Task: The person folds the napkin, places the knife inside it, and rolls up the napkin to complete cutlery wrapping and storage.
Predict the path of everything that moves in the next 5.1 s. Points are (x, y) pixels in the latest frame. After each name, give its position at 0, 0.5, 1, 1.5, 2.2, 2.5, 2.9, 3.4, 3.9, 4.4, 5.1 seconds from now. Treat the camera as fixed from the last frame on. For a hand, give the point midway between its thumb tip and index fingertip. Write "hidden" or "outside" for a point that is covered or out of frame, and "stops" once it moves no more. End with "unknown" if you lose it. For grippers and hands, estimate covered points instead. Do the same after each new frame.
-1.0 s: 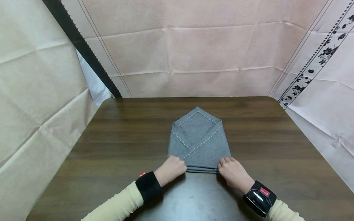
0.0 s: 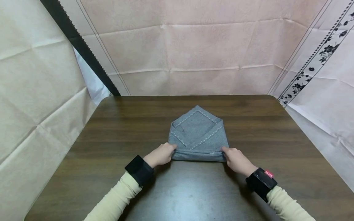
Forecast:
left hand: (173, 153) (171, 149) (187, 152) (188, 159) (174, 154) (174, 154) (171, 161) (173, 153) (170, 148) (169, 145) (171, 151)
right hand: (222, 155) (222, 151) (219, 146) (213, 155) (214, 155) (215, 155) (217, 163) (219, 156) (221, 150) (222, 147) (220, 152)

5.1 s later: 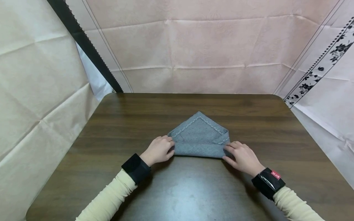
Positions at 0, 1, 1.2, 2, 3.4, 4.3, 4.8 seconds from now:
gray cloth napkin with white stitching: (199, 138) (199, 147) (199, 149) (198, 147) (200, 146) (199, 153) (199, 150)
left hand: (173, 150) (168, 158) (166, 159) (171, 145) (175, 152) (172, 149) (171, 144)
right hand: (222, 153) (226, 162) (227, 161) (228, 149) (223, 154) (228, 152) (226, 147)

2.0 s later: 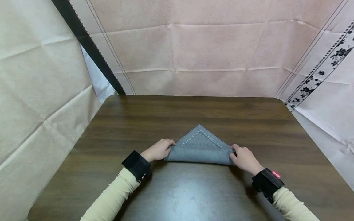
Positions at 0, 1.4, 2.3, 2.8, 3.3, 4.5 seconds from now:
left hand: (173, 146) (177, 153) (173, 150) (173, 146) (180, 153) (175, 144)
right hand: (230, 151) (224, 156) (229, 154) (227, 149) (221, 156) (223, 147)

